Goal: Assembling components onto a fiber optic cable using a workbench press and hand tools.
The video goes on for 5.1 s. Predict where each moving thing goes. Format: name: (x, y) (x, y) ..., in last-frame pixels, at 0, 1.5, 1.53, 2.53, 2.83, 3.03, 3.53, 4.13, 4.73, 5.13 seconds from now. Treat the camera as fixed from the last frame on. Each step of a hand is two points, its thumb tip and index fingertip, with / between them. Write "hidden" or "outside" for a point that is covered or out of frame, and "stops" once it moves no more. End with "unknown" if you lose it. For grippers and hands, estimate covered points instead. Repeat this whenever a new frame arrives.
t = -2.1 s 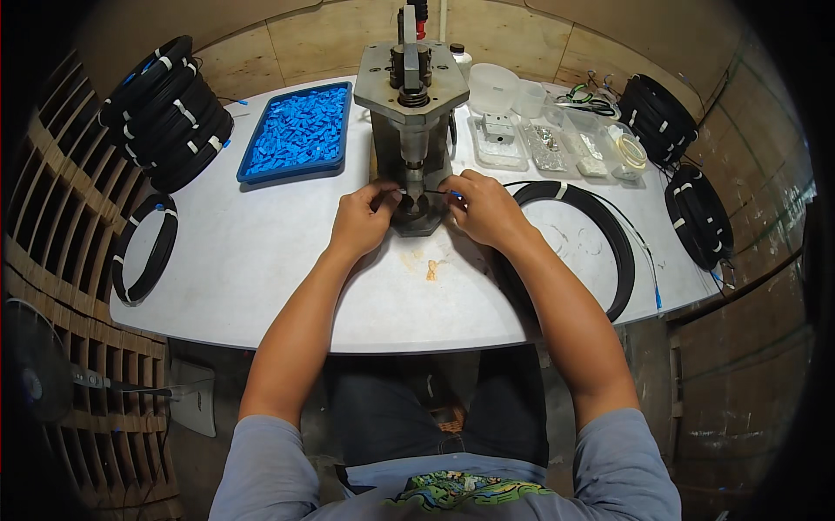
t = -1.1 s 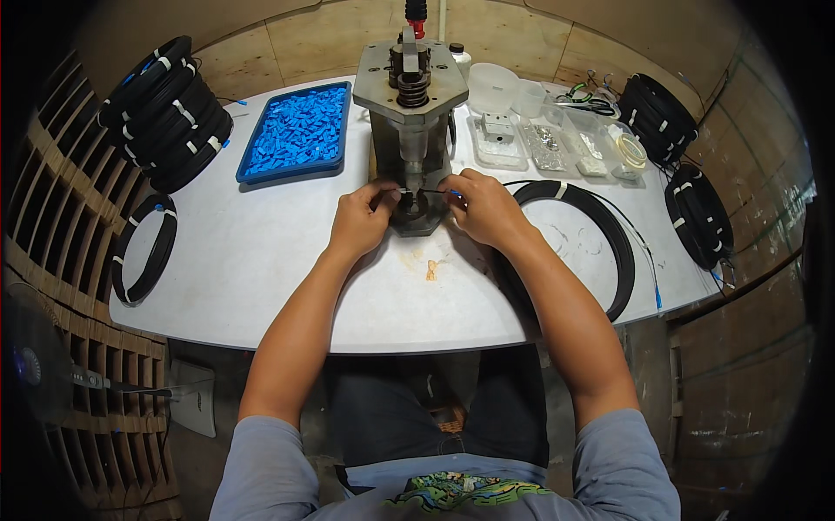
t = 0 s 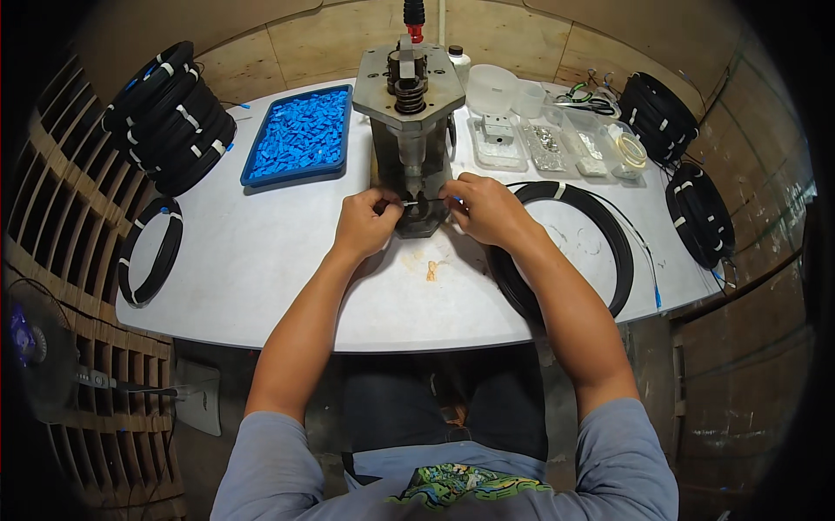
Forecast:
left hand: (396, 206)/(397, 202) (406, 221)/(401, 218) (405, 222)/(400, 218) (411, 221)/(409, 218) (412, 222)/(410, 216) stops
right hand: (454, 208)/(449, 199) (464, 221)/(460, 214) (462, 222)/(459, 214) (465, 220)/(463, 212) (463, 217)/(460, 210) stops

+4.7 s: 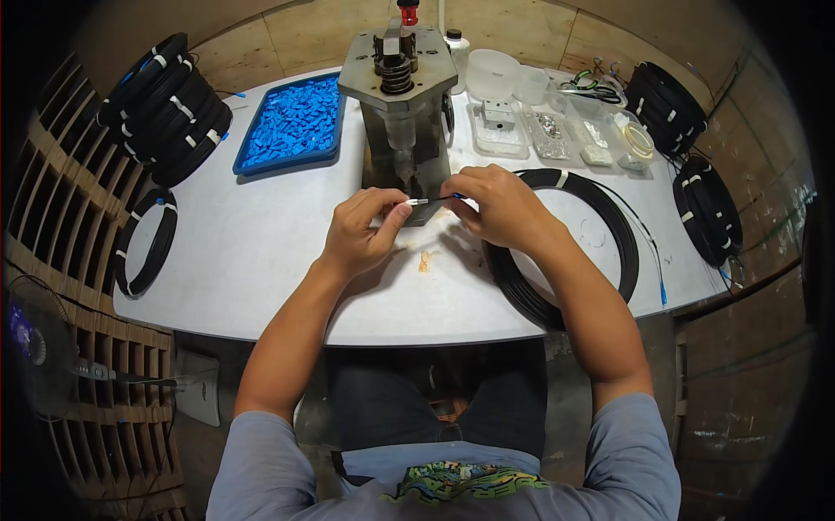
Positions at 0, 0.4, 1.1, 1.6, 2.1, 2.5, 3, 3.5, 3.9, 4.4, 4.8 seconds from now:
coiled black fiber optic cable with connectors: (612, 216) (613, 216) (613, 217) (612, 217) (612, 217) (612, 216) (613, 217) (613, 217) (620, 218) (629, 227) (633, 215)
left hand: (406, 208)/(403, 202) (405, 203)/(404, 197) (404, 201)/(403, 195) (402, 204)/(403, 196) (401, 205)/(402, 197) (398, 203)/(400, 194) (400, 205)/(402, 197) (403, 206)/(401, 200) (402, 209)/(399, 204) (476, 182)/(471, 181) (522, 102)/(513, 110)
right hand: (454, 206)/(452, 198) (451, 205)/(450, 200) (453, 206)/(452, 201) (453, 204)/(451, 197) (454, 199)/(457, 198) (450, 200)/(455, 197) (452, 199)/(456, 196) (444, 206)/(452, 200) (468, 161)/(472, 154) (508, 101)/(501, 105) (527, 108)/(516, 116)

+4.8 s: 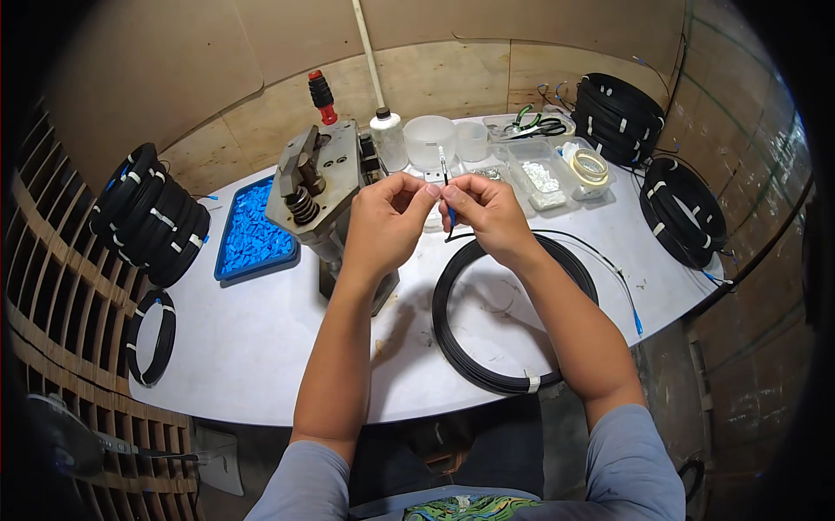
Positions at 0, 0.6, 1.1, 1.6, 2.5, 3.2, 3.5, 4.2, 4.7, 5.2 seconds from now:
left hand: (434, 186)/(430, 194) (443, 179)/(445, 186) (440, 176)/(445, 185) (433, 171)/(438, 179) (443, 182)/(442, 193) (441, 182)/(443, 192) (437, 181)/(441, 189) (437, 177)/(442, 186) (438, 178)/(445, 187) (441, 179)/(448, 191)
right hand: (445, 187)/(437, 197) (445, 191)/(436, 202) (443, 195)/(438, 205) (435, 203)/(431, 213) (441, 201)/(431, 219) (441, 201)/(433, 219) stops

